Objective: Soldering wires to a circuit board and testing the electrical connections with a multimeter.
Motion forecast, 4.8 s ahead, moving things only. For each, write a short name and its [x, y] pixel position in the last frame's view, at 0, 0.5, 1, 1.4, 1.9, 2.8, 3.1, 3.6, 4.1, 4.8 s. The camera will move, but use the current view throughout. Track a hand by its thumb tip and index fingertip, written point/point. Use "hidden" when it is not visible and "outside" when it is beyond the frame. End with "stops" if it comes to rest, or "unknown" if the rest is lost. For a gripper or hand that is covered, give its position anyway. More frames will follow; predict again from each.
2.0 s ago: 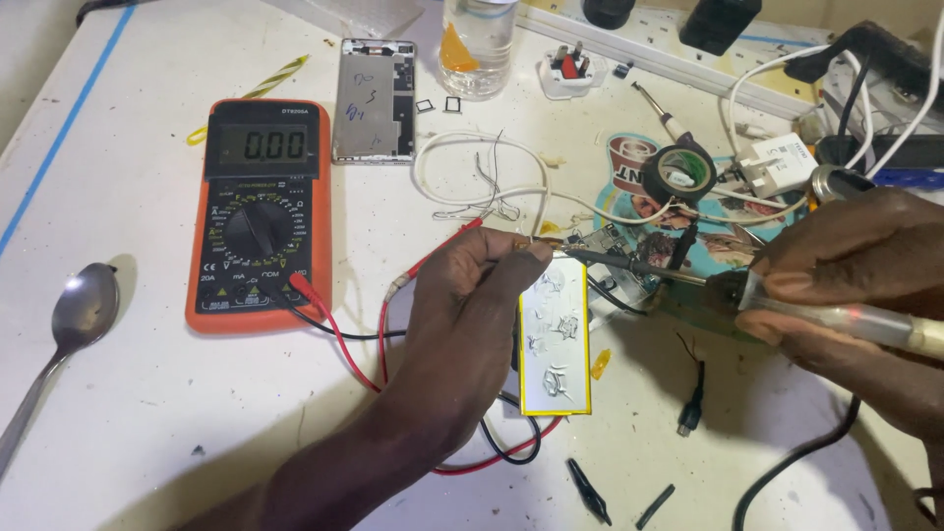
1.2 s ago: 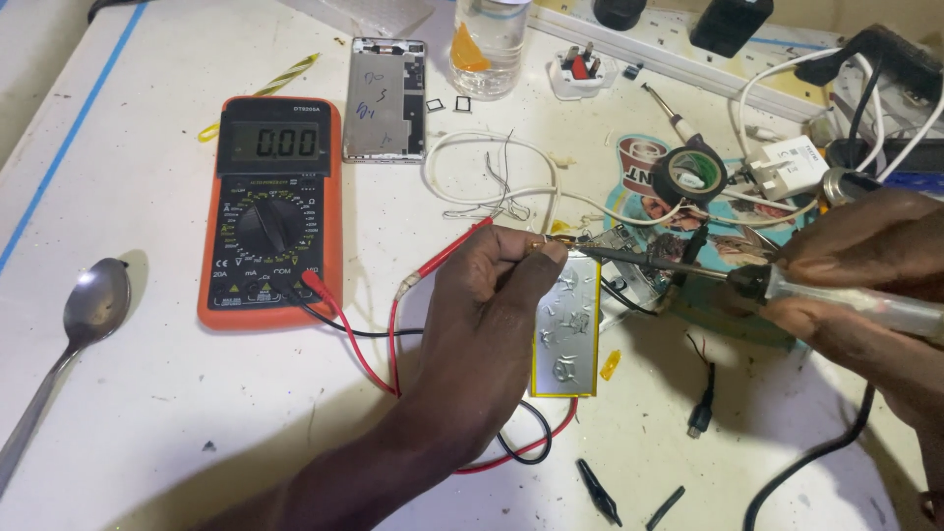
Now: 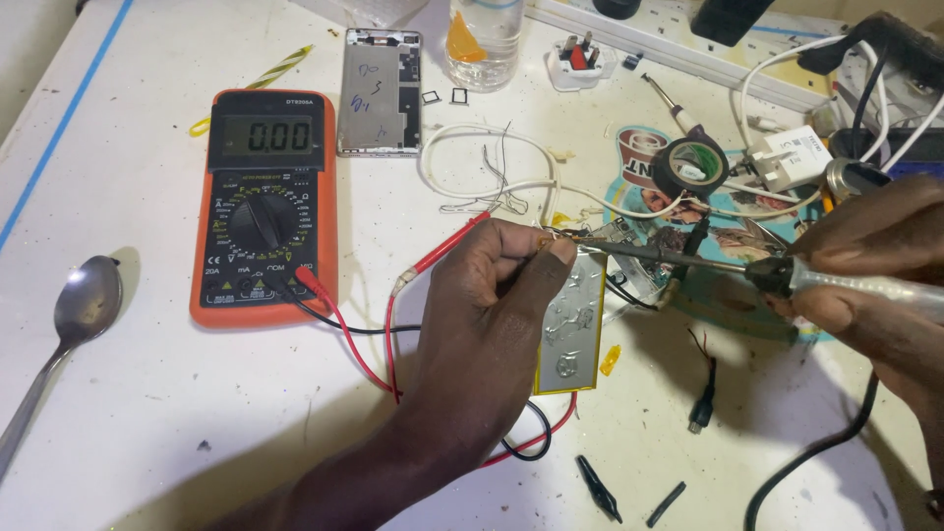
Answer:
soldering iron: [794, 277] [795, 280] [794, 273] [822, 252] [804, 265] [792, 258] [942, 156] outside [696, 256] [661, 251]
silver battery with yellow edges: [569, 322] [570, 325] [573, 325] [573, 325] [577, 326] [578, 331] [595, 350] [612, 388] stops
white charger cable: [515, 186] [516, 185] [517, 186] [517, 185] [519, 184] [521, 185] [525, 183] [530, 186] [538, 189] [530, 178]
left hand: [563, 243]/[565, 262] [564, 247]/[566, 265] [550, 251]/[574, 263] [563, 244]/[576, 264] [566, 241]/[577, 265] [567, 245]/[579, 269] [574, 255]/[555, 305] [513, 246]/[528, 249] [550, 262]/[551, 267] [564, 286]/[569, 257]
right hand: [812, 288]/[815, 253] [817, 289]/[817, 256] [820, 282]/[813, 239] [866, 272]/[847, 253] [836, 254]/[820, 236] [807, 245]/[807, 236] outside outside [655, 304]/[654, 246] [600, 315]/[624, 251]

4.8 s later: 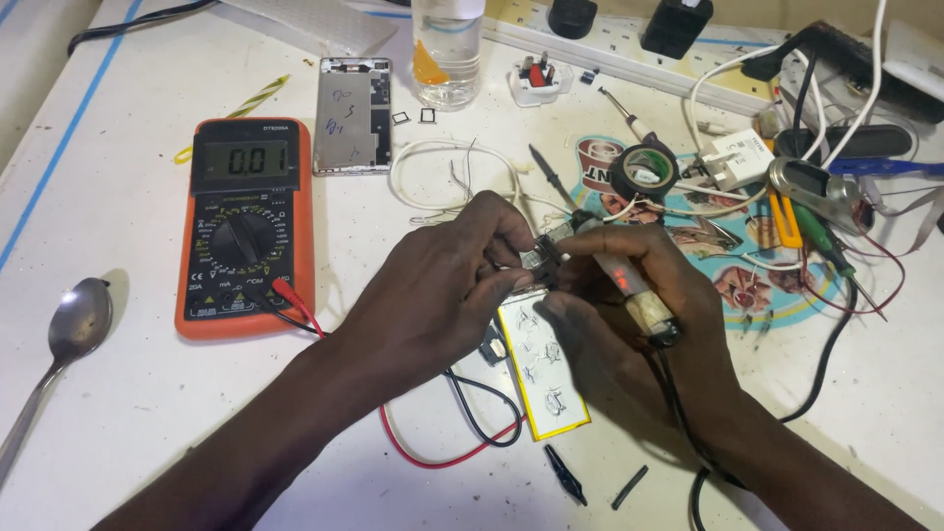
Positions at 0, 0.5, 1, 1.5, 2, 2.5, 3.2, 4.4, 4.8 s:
soldering iron: [599, 243] [584, 236] [577, 244] [582, 238] [577, 263] [615, 239] [628, 229] [582, 264] [606, 238]
silver battery with yellow edges: [543, 366] [543, 366] [543, 366] [543, 366] [545, 363] [571, 331] [579, 325] [566, 340] [564, 322]
left hand: [518, 281]/[520, 254] [528, 294]/[526, 268] [528, 297]/[522, 257] [531, 280]/[521, 290] [507, 280]/[516, 289] [510, 273]/[516, 282] [527, 263]/[519, 270] [535, 299]/[530, 303] [517, 279]/[523, 281]
right hand: [549, 305]/[566, 246] [558, 269]/[552, 244] [548, 281]/[554, 253] [555, 278]/[558, 244] [517, 356]/[555, 266] [560, 309]/[592, 245] [572, 295]/[616, 237] [562, 296]/[559, 275] [562, 306]/[587, 250]

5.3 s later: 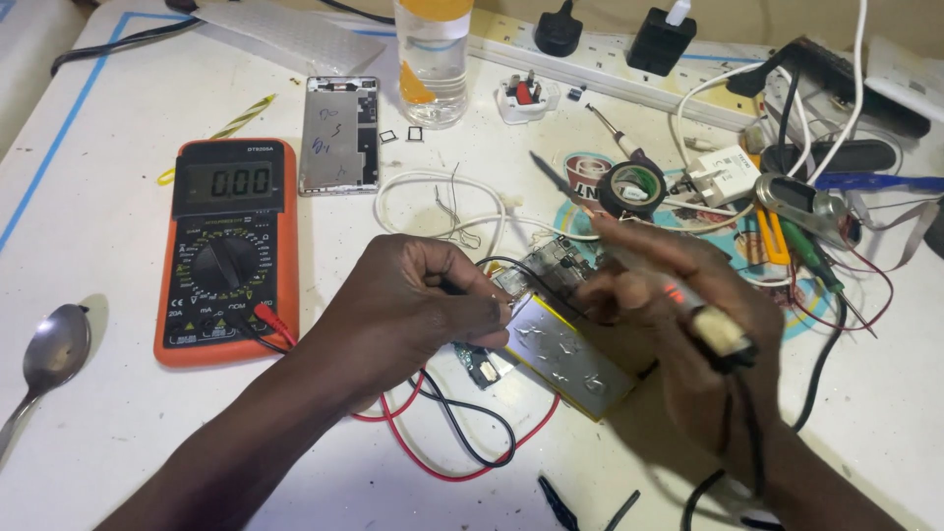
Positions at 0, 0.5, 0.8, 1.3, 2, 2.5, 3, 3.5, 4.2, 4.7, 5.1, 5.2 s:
soldering iron: [637, 258] [707, 299] [680, 341] [670, 342] [663, 353] [664, 349] [666, 348] [668, 349] [705, 313] [599, 286] stops
right hand: [628, 284]/[612, 233] [723, 316]/[728, 264] [687, 359]/[708, 327] [675, 363]/[692, 335] [665, 379]/[677, 359] [660, 377]/[684, 362] [663, 374]/[684, 357] [659, 369]/[678, 350] [698, 330]/[727, 304] [562, 342]/[560, 273] [578, 336]/[574, 275] [571, 332]/[576, 271]

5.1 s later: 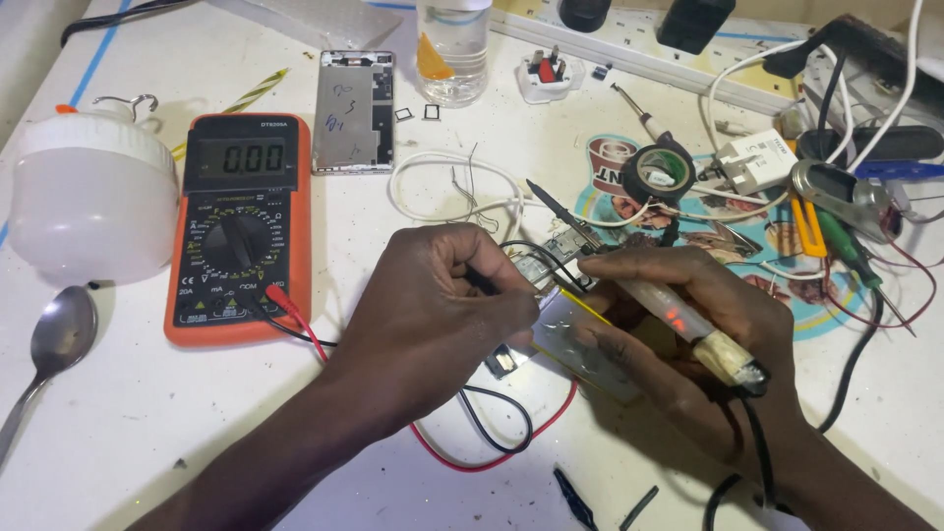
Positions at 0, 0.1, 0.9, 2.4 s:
soldering iron: [627, 273] [630, 272] [647, 258] [660, 240]
silver battery with yellow edges: [584, 342] [589, 340] [602, 333] [614, 325]
white charger cable: [487, 205] [490, 205] [474, 210] [440, 205]
left hand: [517, 317]/[525, 315] [524, 312]/[530, 306] [533, 284]/[523, 296] [552, 269]/[563, 265]
right hand: [603, 329]/[600, 264] [595, 324]/[602, 260] [609, 312]/[620, 244] [627, 299]/[645, 229]

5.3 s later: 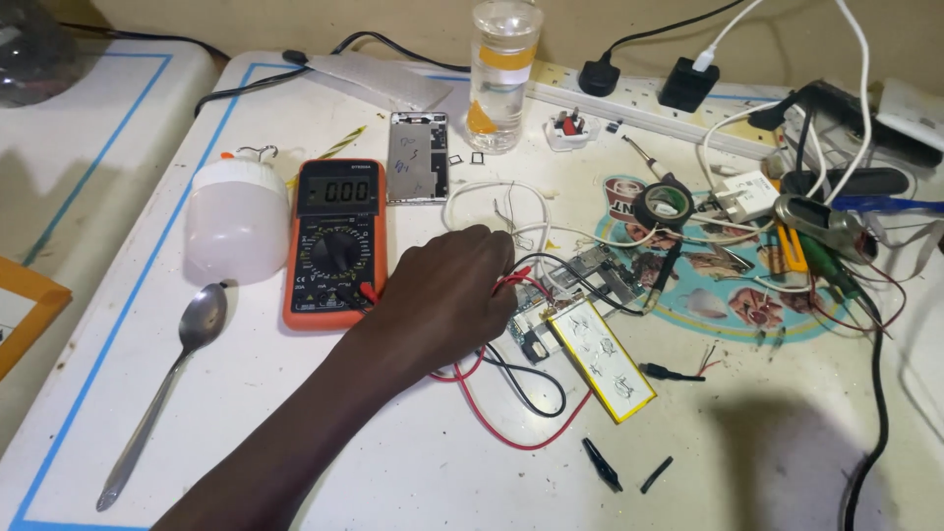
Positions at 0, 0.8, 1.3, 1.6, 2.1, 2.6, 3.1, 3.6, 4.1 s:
silver battery with yellow edges: [600, 360] [590, 311] [622, 252] [627, 265] [653, 269] [653, 269] [653, 269] [632, 261] [627, 261]
phone circuit board: [568, 299] [568, 299] [560, 307] [554, 314] [570, 298] stops
red multimeter probe: [516, 276] [519, 268] [518, 279] [517, 285] [517, 296] [499, 231] [536, 192] [560, 276] [549, 246]
black multimeter probe: [667, 267] hidden hidden [604, 480] [554, 419] [697, 246] [716, 251] [686, 258] [688, 258]
left hand: [495, 288]/[500, 273] [532, 282]/[529, 269] [573, 267]/[601, 268] [581, 285]/[604, 296] [506, 299]/[511, 306] [480, 250]/[500, 227] [524, 225]/[561, 183] [557, 307]/[563, 294] [520, 288]/[561, 260]
right hand: [782, 361]/[817, 313] [593, 335]/[588, 294] [605, 282]/[634, 250] [618, 293]/[610, 252] [560, 433]/[592, 404] [693, 264]/[689, 243] [665, 242]/[676, 251] [648, 289]/[647, 243] [636, 298]/[645, 245]

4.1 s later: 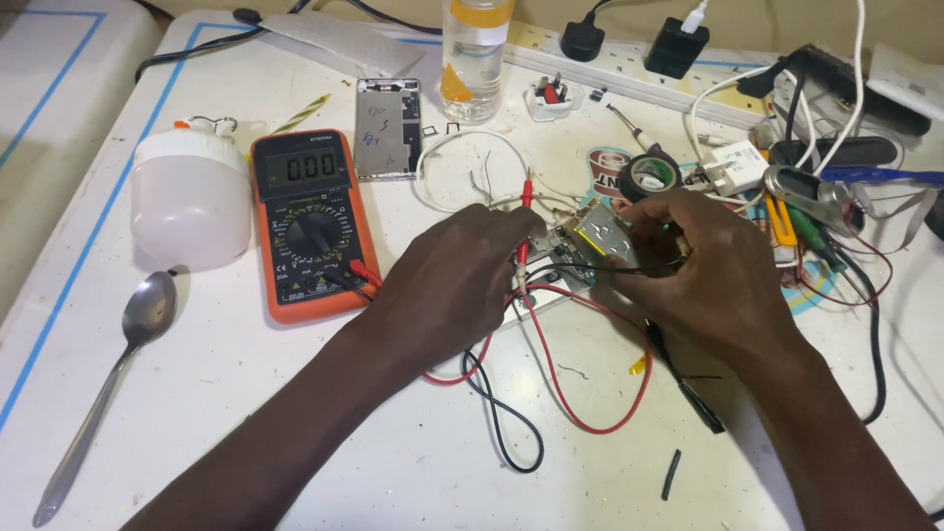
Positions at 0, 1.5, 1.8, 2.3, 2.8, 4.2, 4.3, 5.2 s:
silver battery with yellow edges: [608, 236] [573, 257] [599, 250] [588, 256] [594, 284] stops
red multimeter probe: [525, 221] [520, 214] [525, 215] [529, 220] [529, 230] [540, 245] stops
black multimeter probe: [671, 232] [634, 245] [654, 236] [643, 256] [653, 209] [619, 228] stops
left hand: [495, 267]/[538, 236] [526, 207]/[540, 224] [527, 212]/[542, 221] [525, 210]/[541, 221] [543, 230]/[542, 238] [549, 252]/[545, 249] [547, 252]/[542, 252] [506, 279]/[539, 259]
right hand: [617, 275]/[627, 218] [565, 282]/[599, 248] [594, 281]/[620, 236] [593, 283]/[599, 253] [642, 217]/[627, 179] [619, 223]/[614, 225] stops

